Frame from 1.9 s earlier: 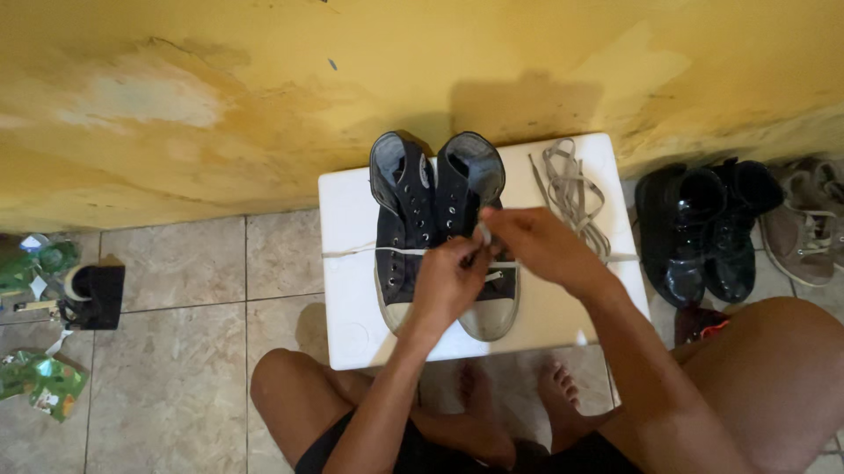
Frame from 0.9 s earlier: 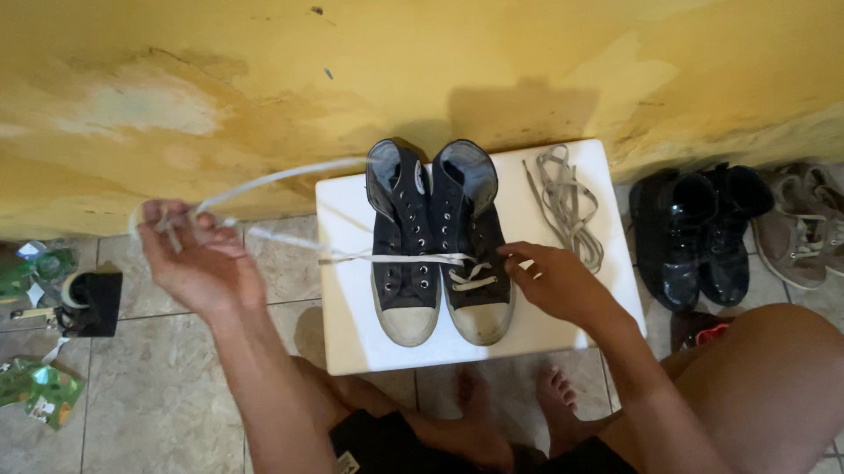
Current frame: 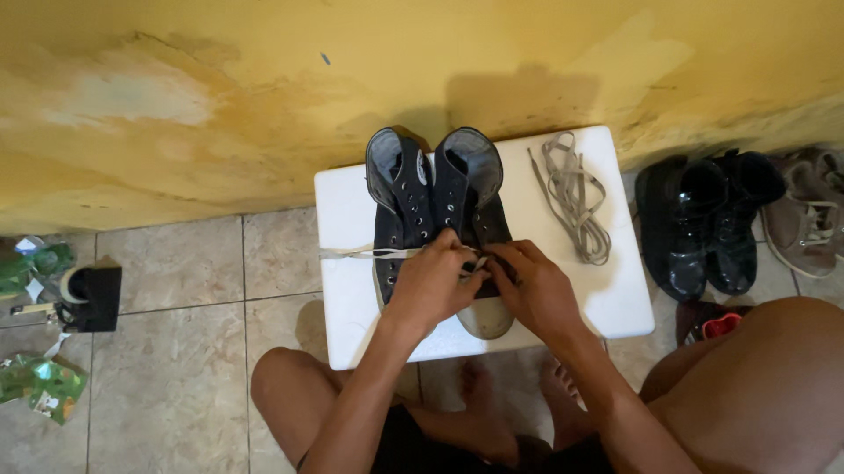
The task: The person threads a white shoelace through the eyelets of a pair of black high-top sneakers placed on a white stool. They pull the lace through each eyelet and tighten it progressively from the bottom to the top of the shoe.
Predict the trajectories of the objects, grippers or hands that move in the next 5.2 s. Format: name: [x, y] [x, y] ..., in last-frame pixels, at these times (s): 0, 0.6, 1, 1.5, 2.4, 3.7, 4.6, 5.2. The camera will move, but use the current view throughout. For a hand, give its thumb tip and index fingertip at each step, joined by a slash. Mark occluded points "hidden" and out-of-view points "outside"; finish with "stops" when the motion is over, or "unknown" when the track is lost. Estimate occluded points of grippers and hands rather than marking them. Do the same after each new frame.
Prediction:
white shoelace: [422, 253] [421, 252] [425, 253] [482, 268] [479, 269] [484, 269] [489, 272] [491, 270]
left hand: [479, 270]/[472, 261] [482, 271]/[480, 260] [485, 274]/[484, 267] [472, 256]/[469, 250] [471, 257]/[471, 244] [474, 258]/[469, 249] [479, 263]/[481, 262] [484, 257]/[476, 257]
right hand: [495, 269]/[493, 248] [507, 268]/[490, 254] [498, 272]/[491, 261] [503, 271]/[506, 261] [488, 263]/[501, 261] [495, 257]/[499, 260] [501, 260]/[506, 261] [501, 258]/[506, 269]

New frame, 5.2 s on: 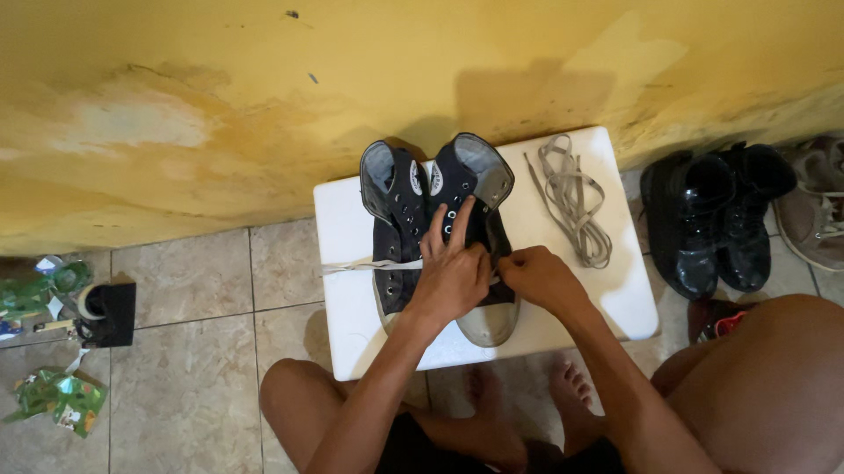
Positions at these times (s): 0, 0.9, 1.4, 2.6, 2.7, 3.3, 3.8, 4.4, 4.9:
white shoelace: [493, 276] [446, 263] [449, 255] [473, 242] [474, 241] [456, 280] [452, 281] [455, 268] [457, 282]
left hand: [485, 263]/[478, 264] [373, 245]/[364, 251] [456, 276]/[452, 272] [298, 255]/[300, 242] [292, 258]/[295, 246] [262, 298]/[226, 293] [421, 293]/[421, 293] [345, 264]/[345, 287] [289, 146]/[306, 138]
right hand: [503, 264]/[510, 274] [497, 262]/[502, 252] [500, 247]/[514, 242] [654, 201]/[638, 212] [640, 207]/[626, 213] [507, 270]/[497, 249] [487, 259]/[482, 266] [512, 260]/[511, 271] [596, 348]/[565, 340]

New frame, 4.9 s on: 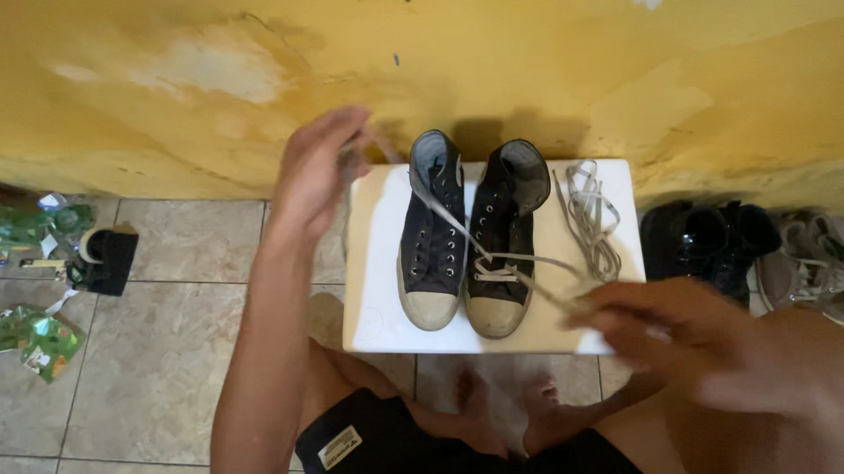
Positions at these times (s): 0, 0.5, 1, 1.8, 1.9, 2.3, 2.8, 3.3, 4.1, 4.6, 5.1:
white shoelace: [491, 259] [488, 270] [487, 270] [491, 266] [492, 264] [483, 270] [470, 263] [496, 251] [495, 261] [499, 275] [491, 277]
left hand: [356, 116]/[368, 114] [476, 208]/[477, 190] [416, 277]/[416, 262] [249, 274]/[237, 259] [298, 265]/[289, 244] [460, 274]/[456, 265] [400, 249]/[394, 275] [416, 252]/[421, 264] [288, 309]/[295, 294] [229, 304]/[227, 297] [434, 271]/[436, 257]
right hand: [610, 328]/[579, 324] [483, 221]/[469, 206] [537, 274]/[556, 281] [688, 243]/[708, 242] [641, 250]/[653, 235] [510, 270]/[504, 258] [490, 271]/[486, 256] [597, 224]/[579, 247] [609, 227]/[596, 245] [610, 270]/[599, 270] [511, 261]/[507, 247]

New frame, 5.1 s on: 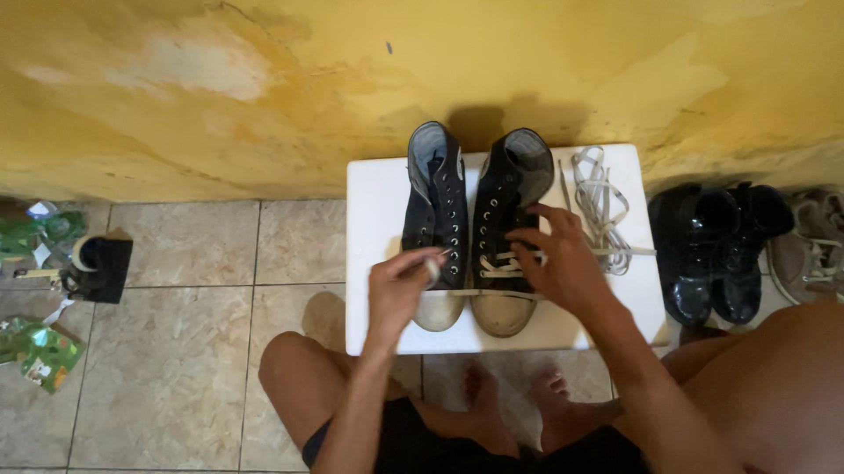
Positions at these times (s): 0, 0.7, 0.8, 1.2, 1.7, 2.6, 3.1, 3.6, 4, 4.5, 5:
white shoelace: [498, 270] [477, 267] [477, 266] [478, 266] [529, 253] [523, 253] [526, 252] [517, 252] [522, 251] [511, 253] [518, 248]
black high-top sneaker: [508, 232] [503, 226] [503, 225] [505, 227] [509, 230] [508, 228] [512, 230] [507, 232] [512, 228] [515, 226] [523, 224]
left hand: [438, 265]/[440, 251] [463, 246]/[466, 237] [469, 247]/[470, 238] [465, 246]/[472, 234] [498, 258]/[474, 224] [494, 252]/[474, 232] [495, 255]/[476, 238] [494, 254]/[474, 236] [478, 267]/[479, 240] [481, 269]/[486, 252] [506, 267]/[493, 239]
right hand: [518, 253]/[514, 238] [493, 258]/[488, 240] [492, 258]/[488, 241] [493, 253]/[492, 239] [677, 176]/[678, 175] [551, 221]/[545, 221] [648, 178]/[660, 163] [532, 232]/[531, 227] [575, 216]/[579, 206] [526, 236]/[524, 223] [545, 233]/[538, 223]

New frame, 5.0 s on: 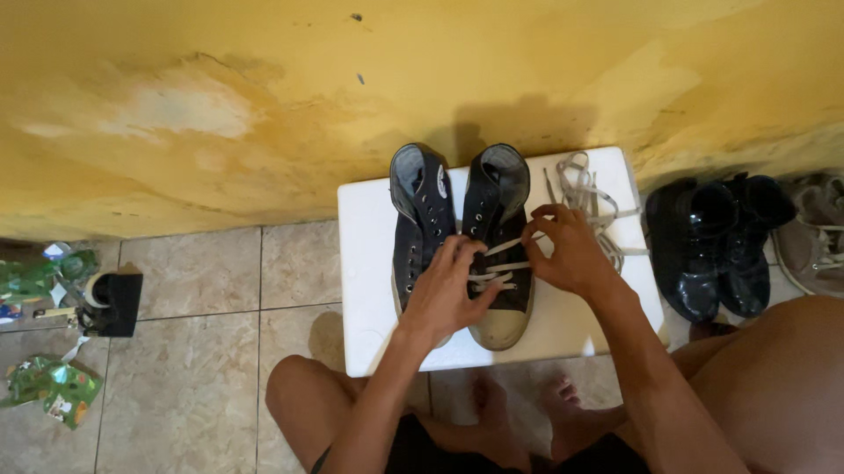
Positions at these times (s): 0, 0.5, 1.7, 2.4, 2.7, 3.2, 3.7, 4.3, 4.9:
white shoelace: [506, 263] [512, 261] [529, 257] [555, 236] [562, 254] [630, 277] [574, 250] [511, 258] [509, 263]
black high-top sneaker: [498, 245] [500, 243] [498, 241] [512, 226] [512, 226] [512, 226] [512, 226] [496, 238] [498, 242]
left hand: [494, 284]/[480, 257] [484, 282]/[484, 251] [494, 259]/[497, 252] [494, 239]/[499, 246] [479, 245]/[483, 260] [618, 261]/[623, 224] [534, 259]/[536, 253] [486, 266]/[486, 264] [488, 257]/[489, 253]
right hand: [534, 247]/[526, 236] [553, 224]/[555, 219] [556, 265]/[554, 251] [738, 234]/[736, 221] [839, 271]/[842, 261] [687, 272]/[675, 253] [672, 274]/[664, 237] [525, 267]/[526, 259] [527, 271]/[525, 259]

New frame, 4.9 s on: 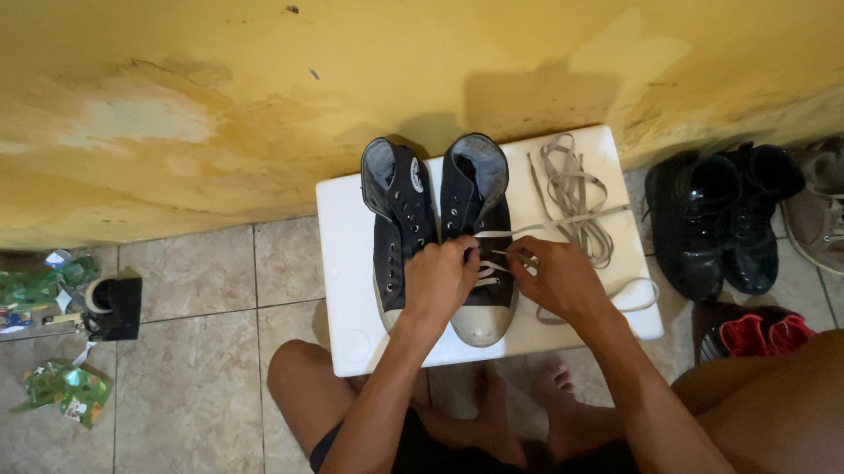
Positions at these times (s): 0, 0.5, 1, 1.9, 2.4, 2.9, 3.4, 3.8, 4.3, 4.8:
white shoelace: [496, 254] [498, 247] [507, 249] [497, 246] [473, 249] [473, 249] [479, 257] [473, 258] stops
left hand: [473, 250]/[475, 245] [483, 256]/[483, 251] [459, 257]/[461, 258] [468, 260]/[464, 259] [346, 269]/[343, 262] [356, 266]/[341, 255] [449, 264]/[445, 259] [416, 262]/[416, 258] [409, 258]/[408, 259] [440, 263]/[431, 255]
right hand: [515, 262]/[514, 250] [504, 256]/[501, 246] [471, 318]/[493, 291] [475, 316]/[498, 291] [477, 309]/[501, 289] [482, 307]/[500, 293] [512, 245]/[507, 232] [500, 265]/[499, 244] [503, 261]/[503, 249] [498, 260]/[496, 246]

